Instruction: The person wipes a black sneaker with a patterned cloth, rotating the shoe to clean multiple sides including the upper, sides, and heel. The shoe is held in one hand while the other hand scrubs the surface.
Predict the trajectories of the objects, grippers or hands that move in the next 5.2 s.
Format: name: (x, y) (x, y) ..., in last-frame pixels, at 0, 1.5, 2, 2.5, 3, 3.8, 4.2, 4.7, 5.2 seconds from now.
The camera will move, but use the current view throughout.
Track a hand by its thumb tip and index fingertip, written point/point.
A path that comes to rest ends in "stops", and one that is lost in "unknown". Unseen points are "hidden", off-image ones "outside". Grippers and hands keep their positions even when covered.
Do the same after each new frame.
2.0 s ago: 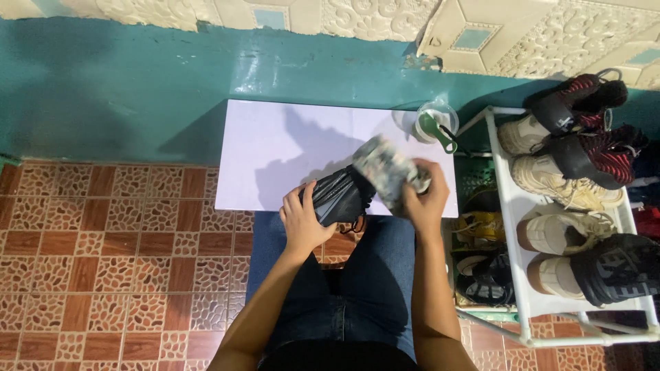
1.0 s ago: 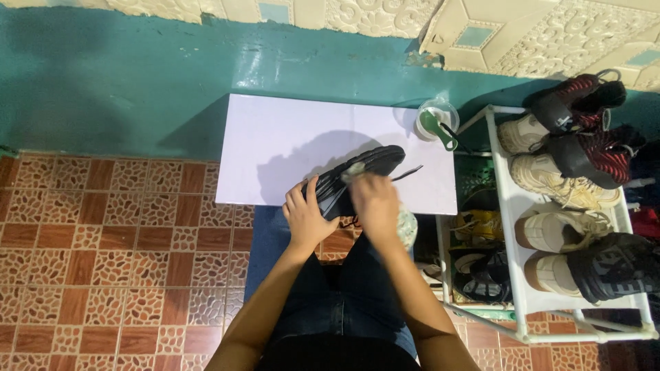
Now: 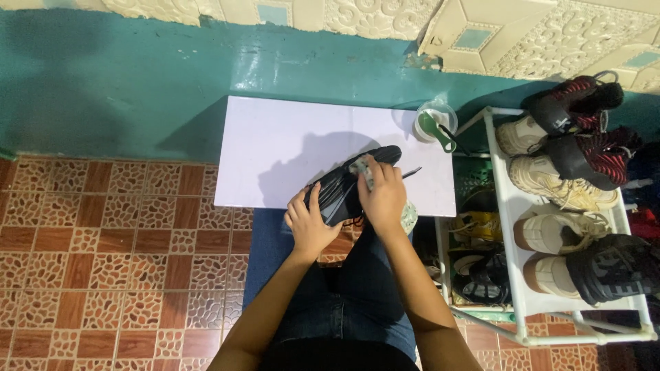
green patterned cloth: (390, 196) (389, 218) (407, 206) (410, 199) (372, 219) (386, 216) (390, 216) (373, 217) (369, 218)
left hand: (340, 219)/(318, 184) (335, 216)/(310, 188) (339, 219)/(308, 192) (342, 219)/(295, 198) (336, 210)/(302, 192) stops
right hand: (364, 175)/(368, 163) (325, 208)/(325, 208) (350, 182)/(349, 182) (367, 165)/(369, 164) (321, 207)/(322, 207) (339, 181)/(339, 183) (337, 183)/(343, 183) (321, 195)/(328, 195) (322, 209)/(323, 204)

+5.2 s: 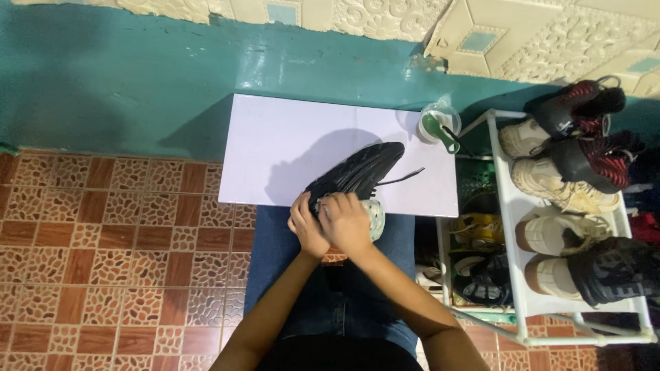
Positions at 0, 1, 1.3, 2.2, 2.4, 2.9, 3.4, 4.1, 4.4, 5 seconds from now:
black sneaker with grey lettering: (352, 179) (351, 182) (349, 181) (349, 181) (349, 181) (351, 183) (352, 182) (346, 192) (338, 198) (370, 207)
green patterned cloth: (371, 218) (393, 184) (399, 195) (399, 201) (388, 181) (407, 202) (398, 191) (389, 197) (381, 207) (399, 218)
left hand: (330, 215)/(308, 195) (337, 222)/(304, 188) (338, 220)/(304, 186) (336, 219)/(308, 185) (335, 215)/(305, 183) (331, 220)/(306, 183) (327, 221)/(302, 185) (339, 233)/(290, 196) (331, 228)/(282, 203) (373, 233)/(358, 206)
right hand: (324, 209)/(325, 204) (402, 140)/(405, 140) (366, 160)/(370, 157) (358, 168)/(364, 172) (390, 139)/(396, 142) (376, 163)/(381, 161) (412, 145)/(416, 148) (397, 153)/(404, 154) (383, 160)/(389, 161) (385, 205)/(387, 207)

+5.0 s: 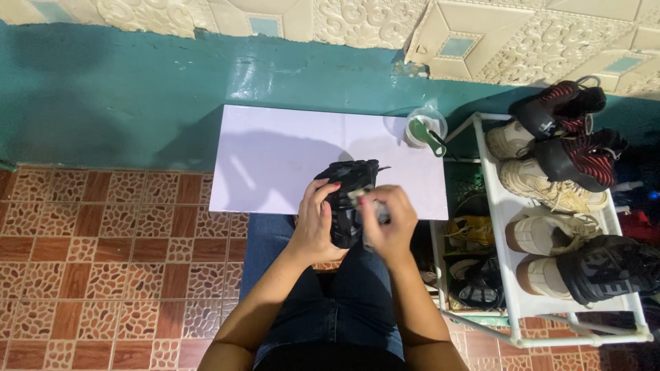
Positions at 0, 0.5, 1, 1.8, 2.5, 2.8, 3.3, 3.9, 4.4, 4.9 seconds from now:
black sneaker with grey lettering: (345, 200) (356, 198) (357, 198) (322, 201) (323, 164) (325, 164) (339, 183) (336, 192) (323, 214) (332, 220)
green patterned cloth: (375, 210) (380, 219) (379, 224) (361, 210) (367, 203) (369, 205) (345, 226) (353, 233) (377, 229) (400, 216)
left hand: (352, 227)/(330, 197) (355, 235)/(353, 203) (357, 231)/(358, 203) (331, 236)/(289, 201) (294, 205)/(283, 202) (317, 217)/(303, 191) (325, 204)/(318, 232) (304, 198)/(298, 221) (290, 200)/(293, 208) (294, 203)/(295, 208)
right hand: (362, 198)/(364, 200) (362, 207)/(368, 208) (362, 212)/(366, 213) (361, 163)/(363, 166) (378, 172)/(380, 176) (381, 173)/(382, 178) (334, 218)/(338, 220) (323, 227)/(330, 229) (308, 213)/(317, 213) (344, 183)/(350, 184)

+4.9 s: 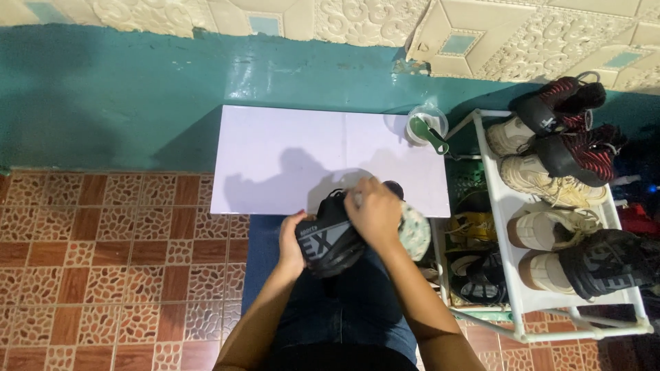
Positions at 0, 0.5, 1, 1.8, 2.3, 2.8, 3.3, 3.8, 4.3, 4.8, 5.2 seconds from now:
black sneaker with grey lettering: (340, 231) (349, 233) (344, 231) (345, 235) (346, 236) (345, 238) (344, 244) (346, 250) (353, 249) (357, 247) (351, 243)
green patterned cloth: (409, 228) (422, 222) (406, 222) (409, 223) (410, 224) (409, 222) (422, 218) (423, 227) (425, 226) (424, 226) (419, 225)
left hand: (302, 214)/(303, 219) (314, 215)/(314, 227) (305, 214)/(305, 226) (306, 220)/(306, 231) (308, 218)/(308, 230) (309, 222)/(306, 233) (319, 231)/(301, 245) (322, 239)/(299, 249) (325, 241)/(303, 252) (332, 244)/(312, 256) (329, 232)/(309, 244)
right hand: (353, 195)/(358, 195) (390, 184)/(400, 188) (391, 179)/(399, 185) (389, 183)/(395, 186) (390, 183)/(393, 189) (390, 190)/(393, 192) (368, 205)/(374, 204) (368, 219)/(376, 221) (375, 211)/(380, 211) (383, 200)/(388, 201) (380, 209)/(383, 214)

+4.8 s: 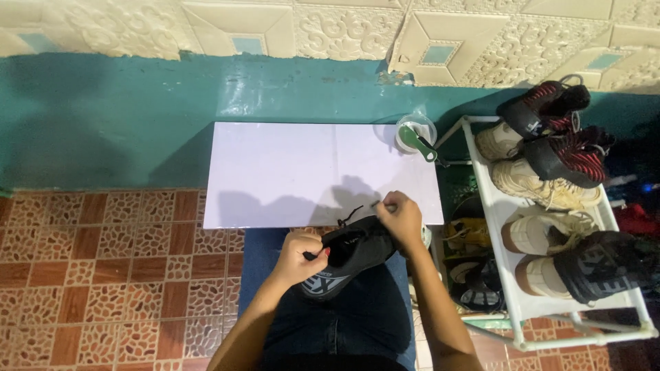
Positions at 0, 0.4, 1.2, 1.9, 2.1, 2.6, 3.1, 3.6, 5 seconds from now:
black sneaker with grey lettering: (351, 254) (345, 250) (339, 240) (334, 225) (341, 223) (354, 214) (358, 211) (357, 211) (359, 206)
green patterned cloth: (420, 231) (413, 231) (385, 212) (365, 220) (372, 232) (403, 256) (400, 239) (401, 242) (404, 226)
left hand: (325, 251)/(305, 264) (323, 239)/(304, 252) (308, 224)/(306, 235) (293, 219)/(308, 222) (293, 223)/(321, 219) (329, 237)/(347, 226) (352, 262)/(372, 243) (361, 269)/(378, 243) (353, 249)/(371, 226)
right hand: (378, 206)/(383, 207) (375, 215)/(377, 220) (376, 198)/(379, 209) (366, 204)/(367, 217) (357, 251)/(357, 258) (362, 267)/(371, 273) (375, 240)/(378, 254) (377, 241)/(381, 257) (400, 211)/(397, 226)

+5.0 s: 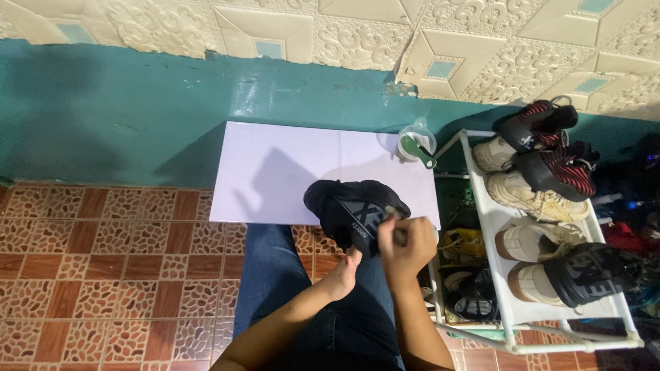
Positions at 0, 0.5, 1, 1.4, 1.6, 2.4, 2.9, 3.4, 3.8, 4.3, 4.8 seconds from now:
black sneaker with grey lettering: (356, 213) (355, 215) (353, 221) (349, 235) (343, 238) (332, 224) (338, 243) (332, 234) (330, 227) stops
green patterned cloth: (400, 232) (433, 257) (441, 259) (386, 239) (389, 249) (368, 218) (376, 229) (369, 215) (364, 224) stops
left hand: (349, 255)/(367, 233) (367, 260)/(375, 228) (377, 273)/(384, 245) (370, 271)/(343, 272) (363, 271)/(332, 271) (307, 220)/(307, 219) (315, 228)/(315, 224) (308, 233)/(308, 226) (306, 223)/(309, 223) (308, 213)/(302, 219) (298, 223)/(303, 221)
right hand: (396, 217)/(393, 231) (390, 228)/(389, 238) (387, 228)/(391, 235) (374, 232)/(384, 243) (366, 250)/(376, 271) (358, 215)/(363, 233) (359, 229)/(363, 246) (370, 202)/(373, 217) (346, 231)/(352, 249) (343, 232)/(350, 250) (348, 218)/(353, 236)

